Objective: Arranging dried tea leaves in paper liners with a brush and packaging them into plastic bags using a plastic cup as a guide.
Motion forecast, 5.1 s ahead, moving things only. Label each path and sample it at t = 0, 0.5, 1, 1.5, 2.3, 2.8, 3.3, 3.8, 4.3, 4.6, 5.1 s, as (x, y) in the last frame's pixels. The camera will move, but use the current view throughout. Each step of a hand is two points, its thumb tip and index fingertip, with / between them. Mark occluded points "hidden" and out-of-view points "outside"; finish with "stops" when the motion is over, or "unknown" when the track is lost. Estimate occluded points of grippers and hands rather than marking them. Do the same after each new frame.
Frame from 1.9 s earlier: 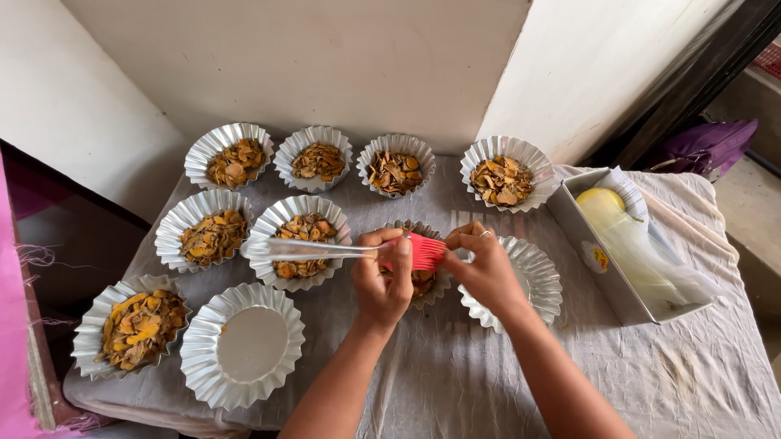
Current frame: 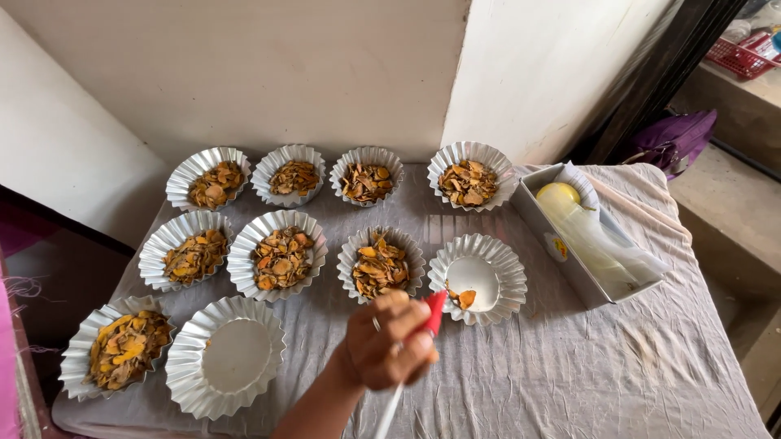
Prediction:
red silicone brush with clear handle: (406, 372) (408, 414) (391, 407) (384, 388) (375, 383) (282, 323) (325, 297) (294, 300) (294, 304) (319, 286) (299, 300)
left hand: (431, 351)/(423, 339) (428, 410)/(424, 392) (425, 389)/(421, 375) (421, 370)/(418, 361) (411, 366)/(405, 353) (327, 277)/(316, 263) (363, 266)/(355, 253) (342, 260)/(333, 247) (341, 262)/(331, 249) (364, 262)/(354, 250) (347, 258)/(335, 246)

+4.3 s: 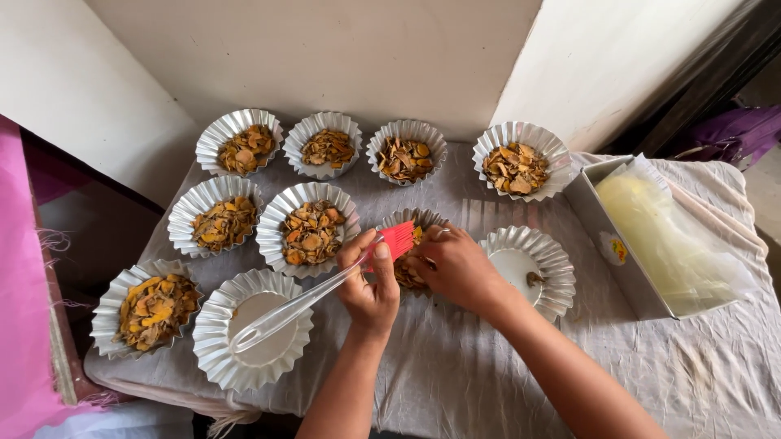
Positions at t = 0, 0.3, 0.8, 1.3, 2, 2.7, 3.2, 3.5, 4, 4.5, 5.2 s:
red silicone brush with clear handle: (326, 287) (352, 268) (331, 282) (319, 275) (322, 264) (343, 265) (318, 268) (316, 281) (328, 263) (328, 278) (328, 275)
left hand: (379, 246)/(369, 230) (402, 247)/(393, 232) (385, 241)/(374, 227) (379, 242)/(369, 229) (380, 237)/(371, 227) (402, 241)/(396, 230) (372, 235)/(364, 225) (377, 241)/(364, 227) (385, 234)/(375, 223) (392, 243)/(381, 231) (385, 241)/(374, 228)
right hand: (409, 261)/(419, 258) (441, 234)/(435, 240) (442, 262)/(447, 250) (414, 241)/(416, 240) (437, 270)/(433, 260) (455, 237)/(462, 221) (402, 252)/(404, 242) (415, 237)/(409, 232) (490, 260)/(497, 246) (426, 252)/(429, 249) (435, 245)/(438, 236)

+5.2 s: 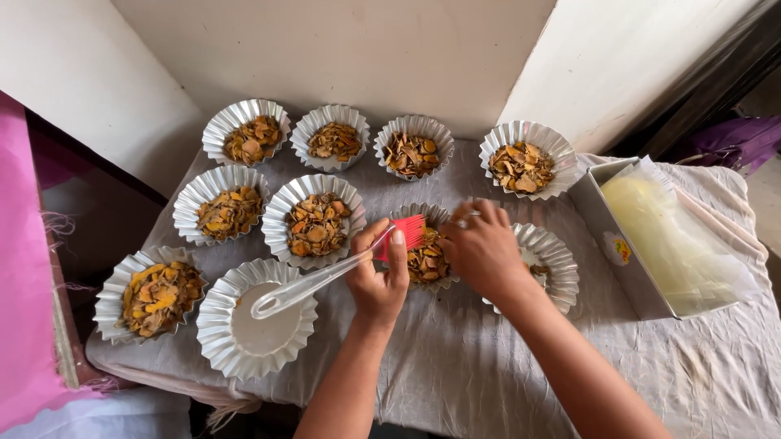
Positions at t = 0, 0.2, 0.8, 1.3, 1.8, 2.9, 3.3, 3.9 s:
red silicone brush with clear handle: (340, 267) (343, 272) (338, 263) (339, 262) (350, 255) (355, 249) (338, 256) (366, 243)
left hand: (398, 235)/(387, 223) (400, 234)/(390, 222) (396, 232)/(386, 219) (396, 229)/(385, 218) (405, 231)/(397, 219) (405, 229)/(399, 219) (389, 229)/(381, 218) (411, 233)/(406, 225)
right hand: (444, 243)/(447, 234) (437, 244)/(441, 236) (507, 276)/(514, 270) (430, 248)/(441, 242) (486, 257)/(490, 256) (481, 253)/(485, 251) (434, 241)/(432, 233) (445, 236)/(451, 240)

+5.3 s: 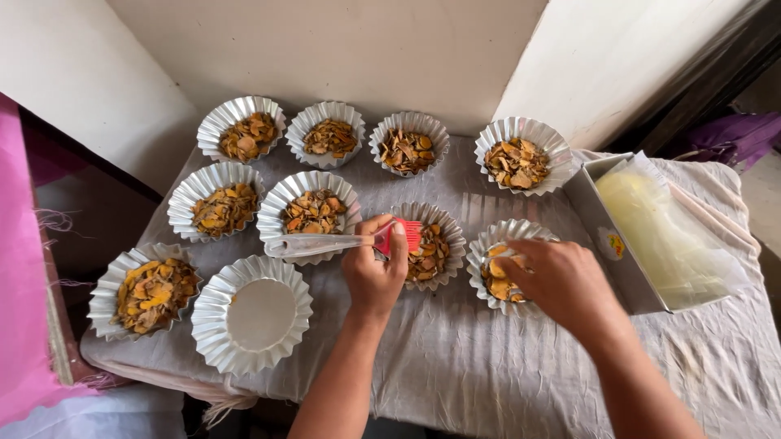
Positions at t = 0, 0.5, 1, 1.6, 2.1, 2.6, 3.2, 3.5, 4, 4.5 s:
red silicone brush with clear handle: (344, 241) (342, 245) (345, 239) (346, 238) (337, 237) (325, 248) (339, 239) stops
left hand: (399, 226)/(392, 217) (396, 225)/(389, 217) (404, 228)/(398, 219) (396, 224)/(389, 215) (395, 225)/(388, 214) (381, 224)/(370, 213) (392, 223)/(386, 215) stops
right hand: (496, 265)/(499, 251) (427, 265)/(430, 263) (497, 253)/(498, 240) (431, 255)/(435, 250) (489, 258)/(491, 246) (399, 255)/(413, 254) (494, 252)/(495, 245) (438, 259)/(440, 248) (427, 241)/(421, 233) (500, 266)/(496, 253)

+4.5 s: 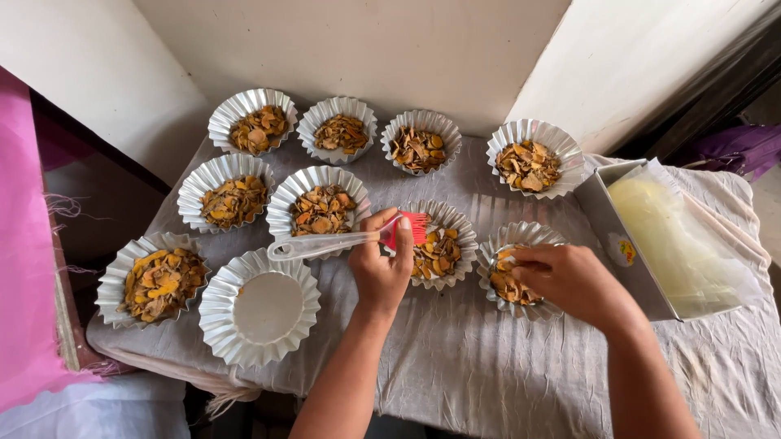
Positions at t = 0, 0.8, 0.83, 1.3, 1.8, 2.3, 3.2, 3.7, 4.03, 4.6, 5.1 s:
right hand: (513, 269)/(509, 255) (438, 234)/(435, 231) (441, 232)/(438, 229) (473, 255)/(471, 239) (433, 249)/(432, 244) (492, 256)/(494, 248) (429, 255)/(429, 249) (508, 254)/(507, 245) (452, 250)/(446, 235) (434, 241)/(430, 236) (508, 260)/(502, 250)

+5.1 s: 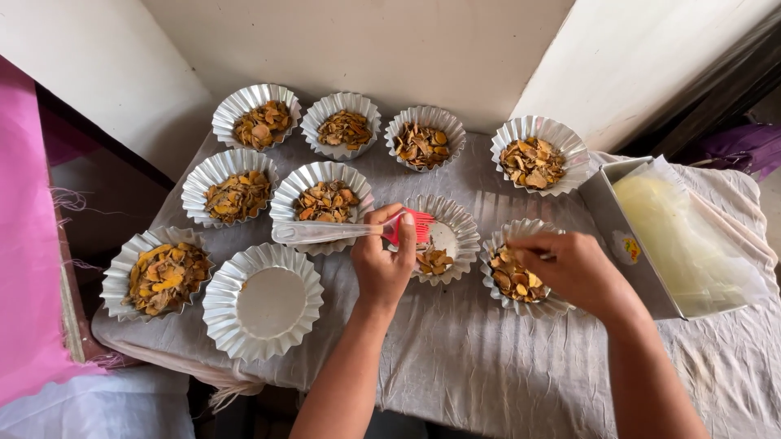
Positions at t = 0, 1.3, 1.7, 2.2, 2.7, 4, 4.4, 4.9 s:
red silicone brush with clear handle: (353, 230) (354, 231) (352, 230) (351, 231) (334, 244) (342, 239) (345, 239) (343, 245)
left hand: (407, 217)/(399, 208) (412, 218)/(405, 209) (407, 216)/(399, 206) (406, 216)/(398, 205) (388, 214)/(378, 204) (398, 215)/(389, 204) stops
right hand: (512, 255)/(506, 246) (466, 235)/(462, 230) (503, 256)/(495, 239) (495, 258)/(497, 250) (415, 240)/(415, 234) (425, 256)/(426, 237) (430, 246)/(430, 243) (523, 261)/(525, 238)

